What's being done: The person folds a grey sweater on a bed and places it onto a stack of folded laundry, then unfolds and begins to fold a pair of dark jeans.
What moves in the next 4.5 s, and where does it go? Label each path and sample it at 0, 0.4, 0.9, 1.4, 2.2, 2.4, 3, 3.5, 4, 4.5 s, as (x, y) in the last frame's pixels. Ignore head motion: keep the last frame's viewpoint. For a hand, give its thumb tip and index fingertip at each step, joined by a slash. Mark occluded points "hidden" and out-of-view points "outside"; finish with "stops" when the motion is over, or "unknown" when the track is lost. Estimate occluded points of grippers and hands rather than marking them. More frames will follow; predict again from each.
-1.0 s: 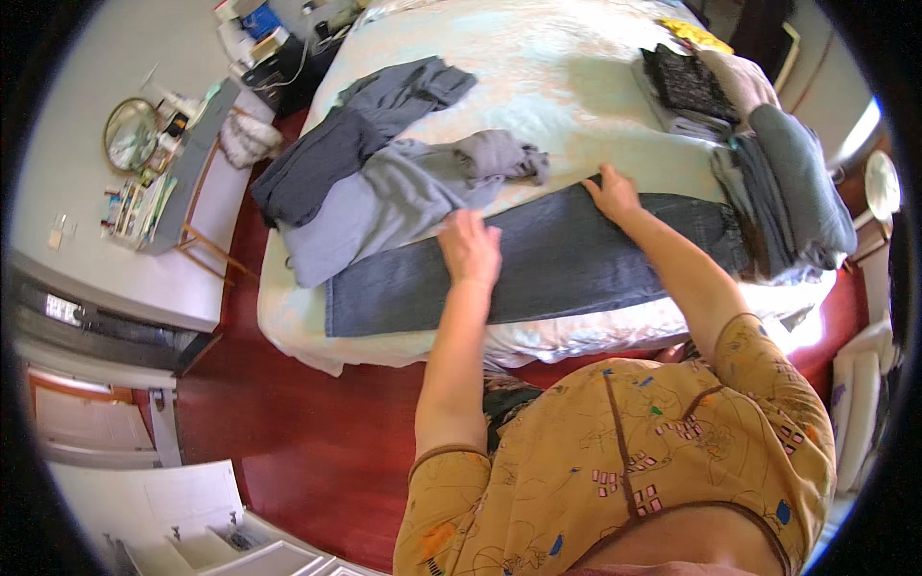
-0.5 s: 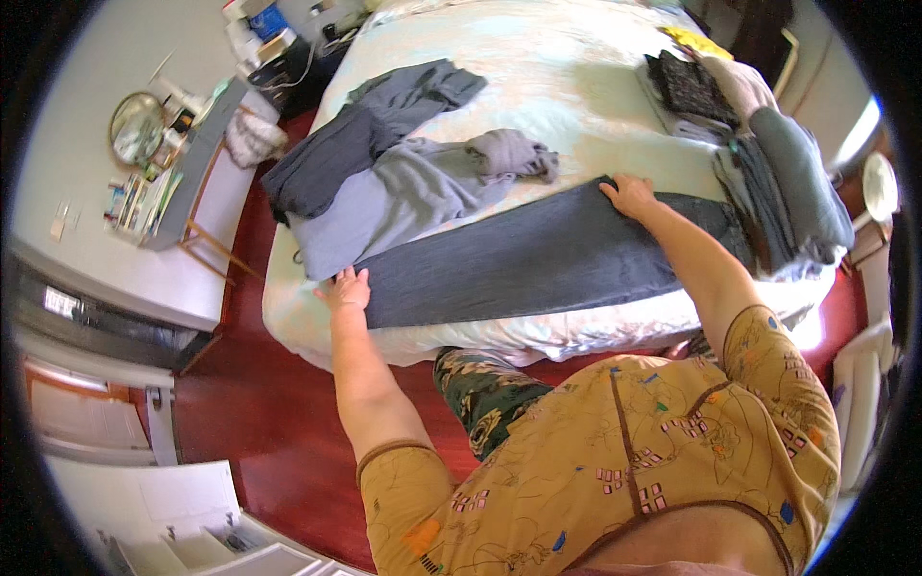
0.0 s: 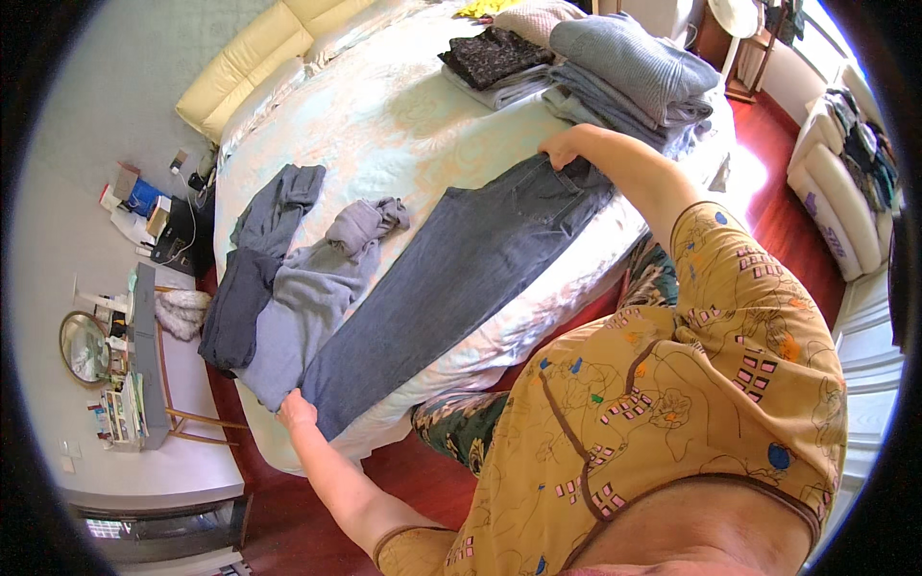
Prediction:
dark jeans: (449, 274) (424, 240) (465, 278) (450, 285) (418, 316) (414, 297) (414, 297) (414, 297) (414, 297) (432, 292)
light grey sweatpants: (314, 295) (314, 295) (314, 295) (314, 295) (314, 295) (314, 295) (323, 266) (310, 277) stops
left hand: (300, 406)/(297, 396) (244, 405)/(239, 393) (327, 433)/(304, 412) (332, 434)/(318, 409) (340, 430)/(335, 430) (301, 402)/(305, 411) (267, 291)/(274, 287) (463, 303)/(432, 286) (292, 402)/(289, 411) (292, 390)/(298, 390)
right hand: (554, 168)/(543, 162) (549, 134)/(533, 125) (596, 170)/(571, 155) (598, 159)/(572, 145) (534, 284)/(504, 262) stops

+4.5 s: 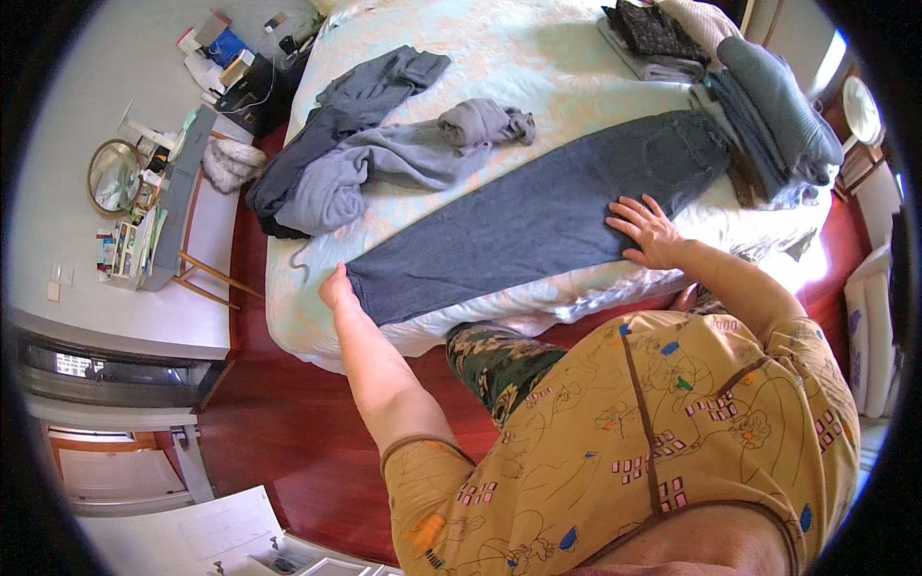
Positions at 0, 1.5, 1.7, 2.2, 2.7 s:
left hand: (334, 260)/(339, 263) (400, 262)/(368, 254) (383, 268)/(359, 257) stops
right hand: (628, 255)/(609, 220) (632, 254)/(613, 221) (632, 255)/(614, 221) (537, 283)/(520, 248) (655, 211)/(657, 177)

